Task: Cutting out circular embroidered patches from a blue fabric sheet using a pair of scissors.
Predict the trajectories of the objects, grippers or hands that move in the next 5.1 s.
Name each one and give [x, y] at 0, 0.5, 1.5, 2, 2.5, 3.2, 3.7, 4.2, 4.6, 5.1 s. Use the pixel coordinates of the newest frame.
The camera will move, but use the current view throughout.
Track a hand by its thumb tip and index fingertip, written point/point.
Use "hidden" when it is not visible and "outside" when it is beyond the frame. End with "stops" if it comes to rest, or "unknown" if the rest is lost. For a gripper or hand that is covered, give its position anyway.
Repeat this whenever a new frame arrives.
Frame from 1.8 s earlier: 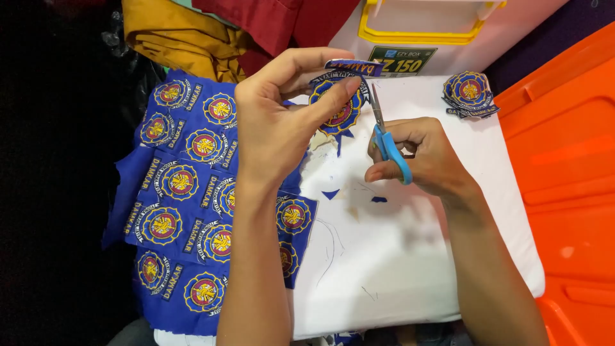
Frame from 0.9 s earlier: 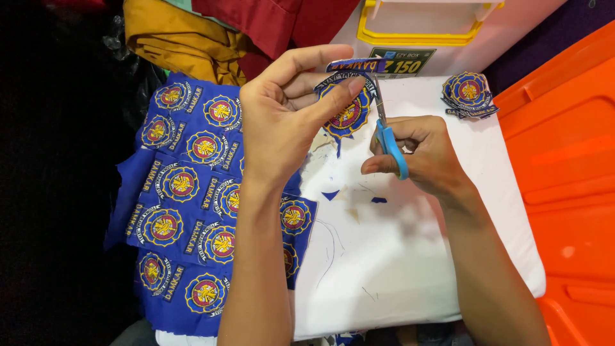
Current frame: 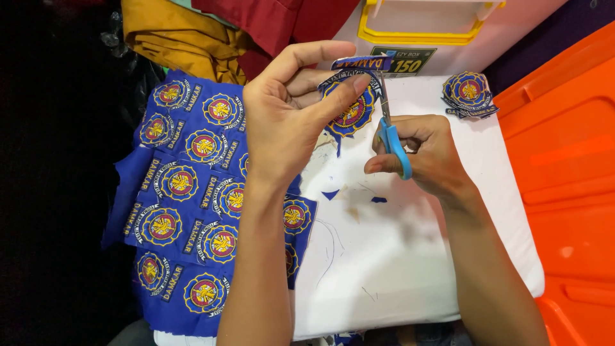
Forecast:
embroidered DAMKAR patch: [350, 98] [350, 98] [347, 98] [344, 99] [351, 105] [350, 105] [346, 107] [343, 108] stops
left hand: [365, 83]/[348, 51] [365, 82]/[346, 53] [361, 82]/[341, 55] [359, 82]/[339, 55] [365, 88]/[343, 65] [365, 88]/[343, 68] [361, 90]/[336, 68] [358, 91]/[333, 73] [357, 95]/[330, 75] [356, 96]/[327, 77]
right hand: [362, 167]/[390, 162] [362, 165]/[393, 162] [362, 169]/[397, 163] [362, 170]/[397, 163] [366, 173]/[395, 164] [365, 172]/[396, 164] [364, 172]/[398, 164] [363, 172]/[399, 165] [363, 173]/[404, 165] [364, 173]/[413, 161]

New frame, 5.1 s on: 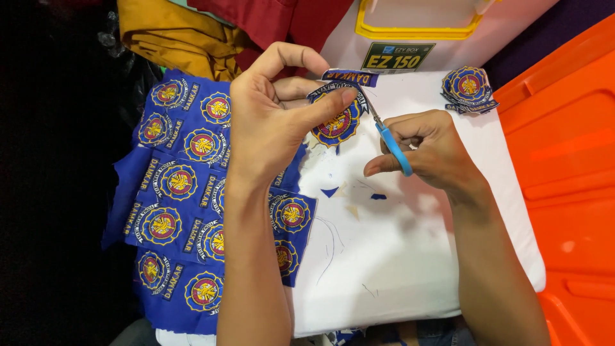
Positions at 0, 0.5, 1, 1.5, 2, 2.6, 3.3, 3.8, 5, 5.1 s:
left hand: [353, 93]/[323, 74] [355, 96]/[324, 75] [355, 96]/[324, 74] [351, 91]/[326, 60] [350, 90]/[323, 61] [350, 92]/[323, 63] [349, 89]/[320, 61] [349, 92]/[323, 63] stops

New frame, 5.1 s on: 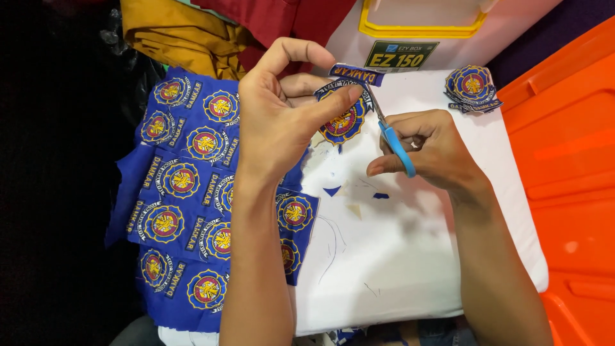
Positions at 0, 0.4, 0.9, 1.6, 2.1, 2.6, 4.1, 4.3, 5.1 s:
left hand: [359, 89]/[328, 66] [358, 90]/[325, 68] [352, 87]/[319, 66] [352, 84]/[310, 69] [348, 82]/[300, 74] [352, 85]/[298, 79] [352, 88]/[296, 82] [351, 86]/[293, 81] [358, 93]/[302, 82]
right hand: [366, 170]/[407, 161] [364, 171]/[407, 162] [365, 171]/[410, 160] [353, 153]/[414, 147] [353, 153]/[419, 148] [352, 157]/[415, 147] [358, 156]/[426, 150] [357, 153]/[428, 149] [357, 161]/[424, 149]

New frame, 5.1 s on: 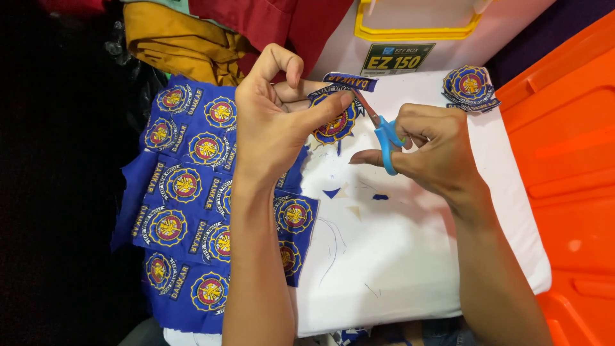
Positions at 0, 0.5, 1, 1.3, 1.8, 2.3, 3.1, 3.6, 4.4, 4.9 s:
right hand: [353, 162]/[417, 149] [353, 159]/[420, 148] [354, 160]/[416, 148] [363, 169]/[419, 152] [357, 168]/[409, 152] [353, 162]/[414, 150] stops

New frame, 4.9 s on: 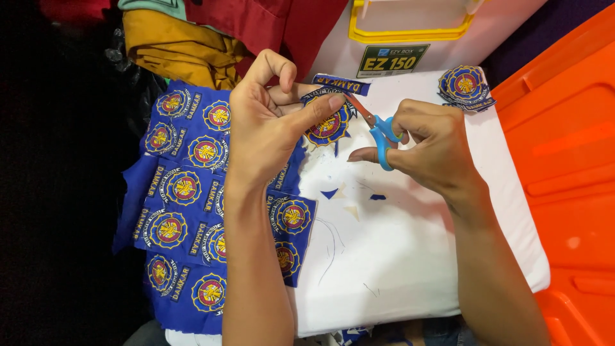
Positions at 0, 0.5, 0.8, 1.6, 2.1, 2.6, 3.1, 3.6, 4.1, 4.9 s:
blue-handled scissors: [378, 126] [376, 127] [377, 127] [377, 127] [377, 127] [377, 129] [377, 129] [380, 130] [438, 118] [390, 110]
embroidered DAMKAR patch: [329, 111] [322, 108] [323, 107] [324, 108] [324, 108] [323, 108] [324, 109] [321, 109] [325, 107] [359, 106]
left hand: [340, 97]/[284, 90] [333, 93]/[277, 89] [332, 92]/[275, 89] [335, 94]/[278, 90] [335, 93]/[278, 90] [334, 93]/[276, 89] [335, 95]/[280, 90] [331, 94]/[276, 89] [333, 92]/[319, 65] [386, 105]/[380, 100]
right hand: [351, 161]/[409, 145] [352, 157]/[410, 148] [354, 154]/[411, 148] [353, 154]/[415, 149] [353, 158]/[410, 150] [353, 159]/[411, 151] [352, 159]/[411, 151] [359, 164]/[409, 157] [421, 156]/[428, 152] [404, 130]/[421, 133]

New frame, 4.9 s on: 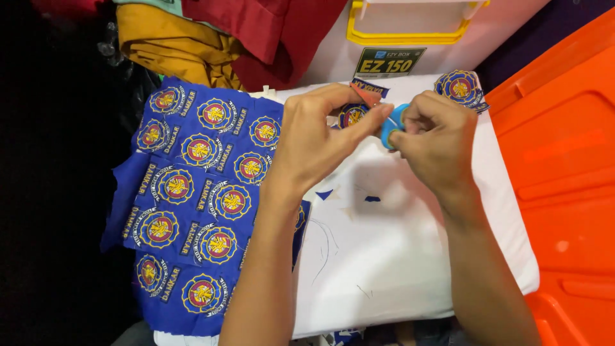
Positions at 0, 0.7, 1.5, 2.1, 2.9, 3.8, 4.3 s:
blue-handled scissors: [389, 115] [398, 86] [366, 152] [367, 149] stops
embroidered DAMKAR patch: [359, 111] [322, 99] [301, 103] [306, 109] [302, 111] [301, 113] [304, 107]
left hand: [386, 110]/[380, 105] [329, 96]/[342, 83] [315, 92]/[306, 59] [318, 95]/[311, 81] [314, 96]/[309, 85] [316, 99]/[310, 83] [316, 93]/[308, 81]
right hand: [403, 135]/[419, 139] [398, 111]/[413, 97] [369, 190]/[381, 185] [369, 188]/[378, 180] [366, 187]/[381, 181] stops

